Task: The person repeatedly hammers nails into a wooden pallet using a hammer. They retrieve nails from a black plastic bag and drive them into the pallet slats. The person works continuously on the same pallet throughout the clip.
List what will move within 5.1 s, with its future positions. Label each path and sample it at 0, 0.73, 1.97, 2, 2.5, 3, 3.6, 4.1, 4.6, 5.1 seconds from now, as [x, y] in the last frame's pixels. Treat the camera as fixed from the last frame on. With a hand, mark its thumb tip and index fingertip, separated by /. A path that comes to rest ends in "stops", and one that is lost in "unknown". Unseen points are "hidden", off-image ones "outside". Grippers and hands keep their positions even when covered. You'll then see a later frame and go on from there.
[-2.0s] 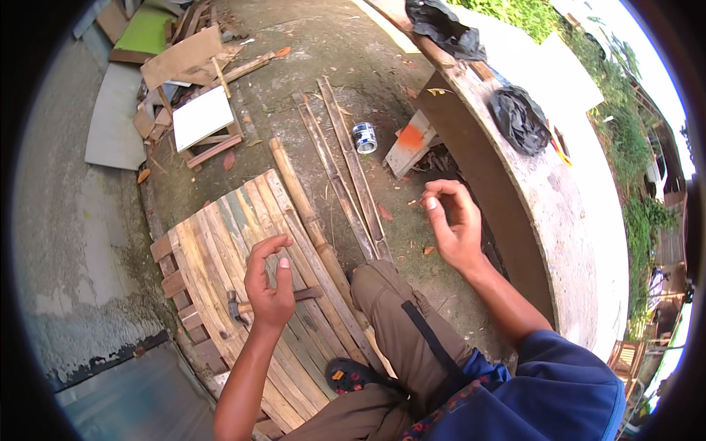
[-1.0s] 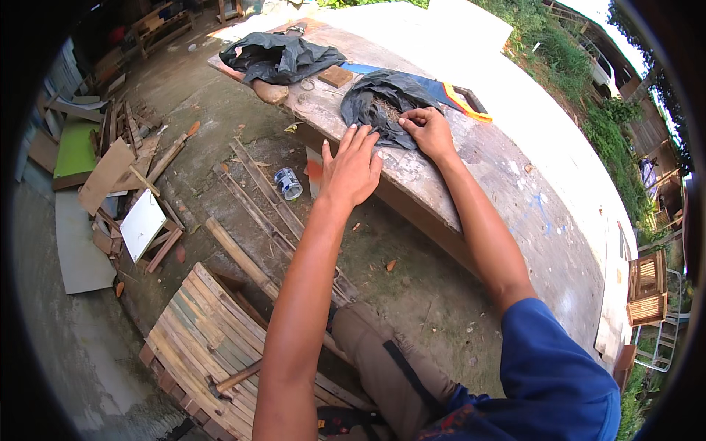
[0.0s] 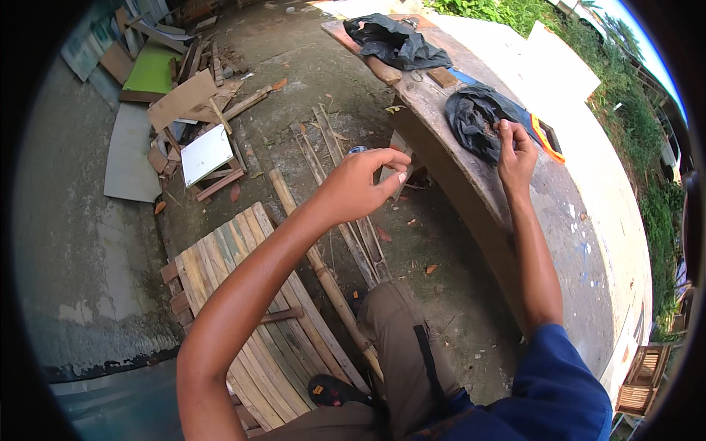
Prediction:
claw hammer with wooden handle: [274, 316] [274, 316] [260, 313] [260, 313] [258, 313] [225, 353] [225, 351] [211, 349] [209, 350] [213, 358]
small metal nail: [499, 125] [265, 363] [222, 351] [223, 351] [221, 350] [223, 352] [223, 350] hidden hidden hidden
left hand: [403, 177]/[405, 161] [266, 371]/[264, 364] [224, 353]/[222, 352] [224, 353]/[222, 352] [223, 353]/[220, 352] [226, 354]/[221, 353] [225, 353]/[221, 352] [228, 356]/[221, 353] [237, 357]/[220, 357] [239, 359]/[218, 362]
right hand: [501, 120]/[495, 125] [264, 361]/[270, 370] [268, 320]/[258, 303] [268, 320]/[258, 303] [267, 319]/[259, 305] [233, 358]/[233, 349] [237, 355]/[233, 343] [229, 356]/[221, 345] [233, 358]/[222, 345] [231, 365]/[220, 350]

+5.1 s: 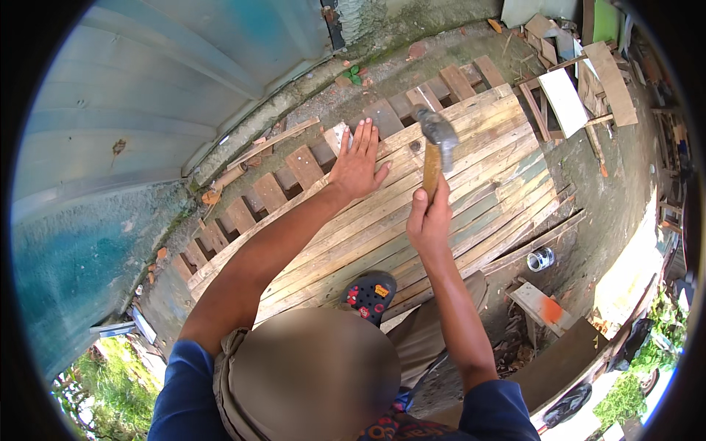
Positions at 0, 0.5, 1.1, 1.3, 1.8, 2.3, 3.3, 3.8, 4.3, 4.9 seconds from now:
claw hammer with wooden handle: [432, 163] [408, 161] [432, 178] [423, 153] [458, 197] [471, 228] stops
left hand: [388, 162]/[374, 127] [388, 162]/[369, 126] [384, 164]/[364, 127] [383, 162]/[362, 126] [380, 162]/[365, 129] [463, 198]/[475, 183] [561, 389]/[569, 387] [562, 388]/[567, 389] [562, 397]/[566, 395] [565, 393]/[569, 389]
right hand: [420, 187]/[433, 164] [410, 183]/[413, 183] [411, 182]/[419, 184] [415, 179]/[422, 184] [446, 224]/[457, 216] [505, 288]/[519, 280] [558, 391]/[560, 394] stops

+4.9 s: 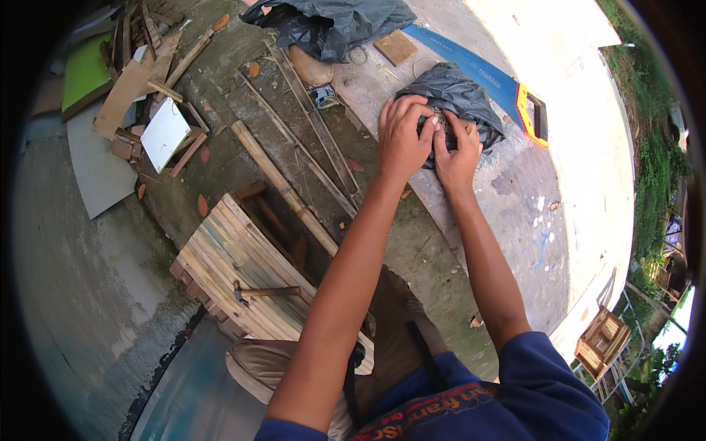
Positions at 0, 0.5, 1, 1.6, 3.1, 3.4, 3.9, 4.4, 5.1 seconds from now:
claw hammer with wooden handle: [265, 292] [265, 292] [265, 292] [265, 292] [259, 275] [259, 270] [267, 320] [304, 344] [296, 343]
small metal nail: hidden hidden [451, 122] [441, 133] [276, 350] [274, 346] [281, 362] hidden hidden
left hand: [434, 121]/[428, 114] [432, 120]/[427, 115] [430, 122]/[427, 115] [386, 174]/[389, 165] [277, 351]/[276, 350] [276, 346]/[276, 347] [281, 363]/[282, 362] [296, 369]/[296, 370] [297, 369]/[296, 370]
right hand: [435, 129]/[444, 114] [436, 126]/[443, 120] [449, 125]/[450, 124] [446, 144]/[444, 144] [274, 278]/[266, 268] [276, 274]/[269, 264] [286, 324]/[283, 317] [304, 335]/[293, 328] [297, 336]/[288, 326]

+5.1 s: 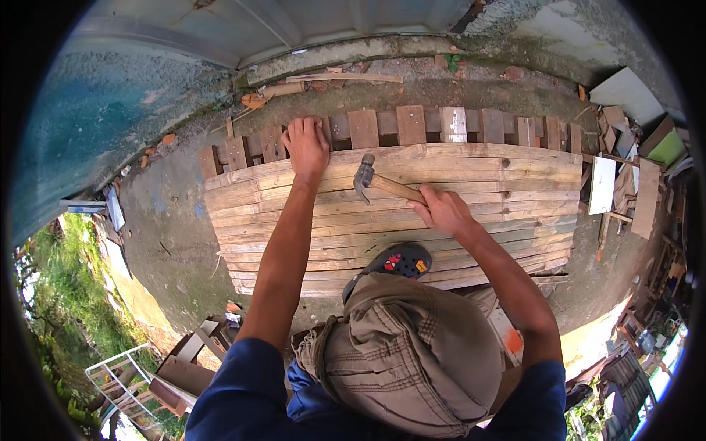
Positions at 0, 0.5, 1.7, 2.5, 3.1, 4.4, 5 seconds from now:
claw hammer with wooden handle: [392, 187] [381, 120] [463, 143] [441, 132] [448, 131] [367, 115] [355, 120]
left hand: [318, 127]/[316, 121] [315, 127]/[313, 123] [379, 117]/[377, 113] [387, 127]/[384, 124] [395, 138]/[393, 141] [314, 127]/[310, 129] [296, 132]/[293, 133]
right hand: [409, 204]/[426, 196] [368, 133]/[366, 144] [439, 152]/[445, 165] [419, 149]/[438, 158] [424, 145]/[439, 157] [346, 141]/[358, 144] [323, 145]/[336, 148]

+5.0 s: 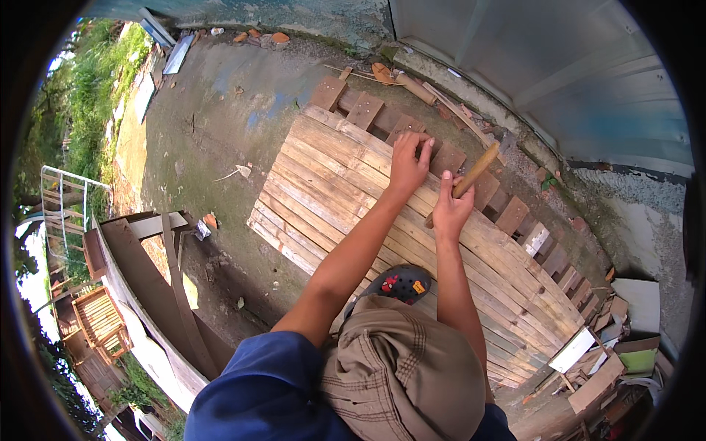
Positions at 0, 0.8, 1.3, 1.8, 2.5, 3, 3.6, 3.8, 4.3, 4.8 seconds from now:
claw hammer with wooden handle: [474, 173] [480, 184] [455, 266] [462, 251] [480, 231] [482, 209] [486, 199] [494, 193] [484, 196] [484, 196]
small metal nail: hidden [392, 161] [465, 184] [466, 184] hidden hidden hidden hidden hidden hidden
left hand: [432, 142]/[427, 140] [392, 161]/[387, 160] [462, 184]/[458, 181] [464, 184]/[460, 179] [463, 212]/[460, 213] [459, 187]/[458, 190] [477, 220]/[475, 214] [479, 218]/[483, 213] [477, 222]/[488, 221] [480, 225]/[489, 219]
right hand: [447, 174]/[450, 183] [464, 195]/[460, 202] [436, 290]/[437, 286] [447, 272]/[455, 270] [502, 241]/[502, 229] [502, 202]/[500, 188] [503, 197]/[498, 169] [506, 165]/[539, 153] [500, 143]/[494, 159] [496, 146]/[492, 161]

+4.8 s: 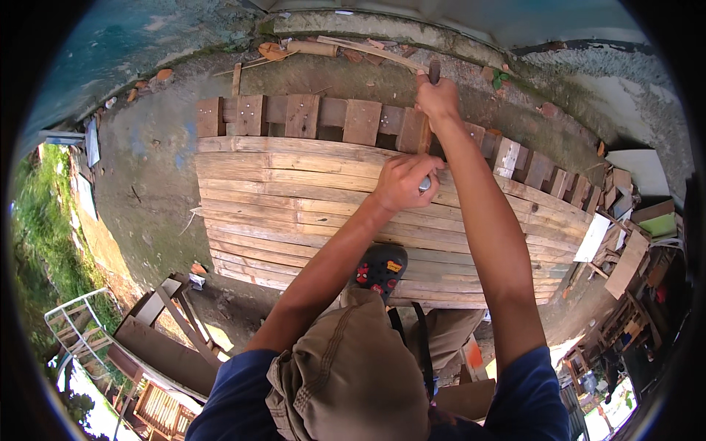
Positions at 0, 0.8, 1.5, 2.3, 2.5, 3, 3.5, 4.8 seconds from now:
claw hammer with wooden handle: [426, 135] [463, 240] [463, 246] [445, 220] [432, 196] [374, 197] [395, 184] [254, 153]
small metal nail: hidden hidden [404, 193] [308, 163] [276, 147] [243, 145] [246, 133] [252, 139]
left hand: [433, 172]/[440, 164] [379, 182]/[383, 159] [401, 196]/[404, 185] [307, 162]/[308, 148] [274, 150]/[276, 143] [239, 147]/[235, 139] [245, 136]/[242, 133] [255, 141]/[250, 138]
right hand: [418, 71]/[421, 89] [511, 212]/[491, 208] [468, 259]/[478, 250] [451, 233]/[462, 218] [430, 213]/[443, 202] [371, 212]/[384, 203] [391, 199]/[403, 194] [272, 181]/[269, 149]

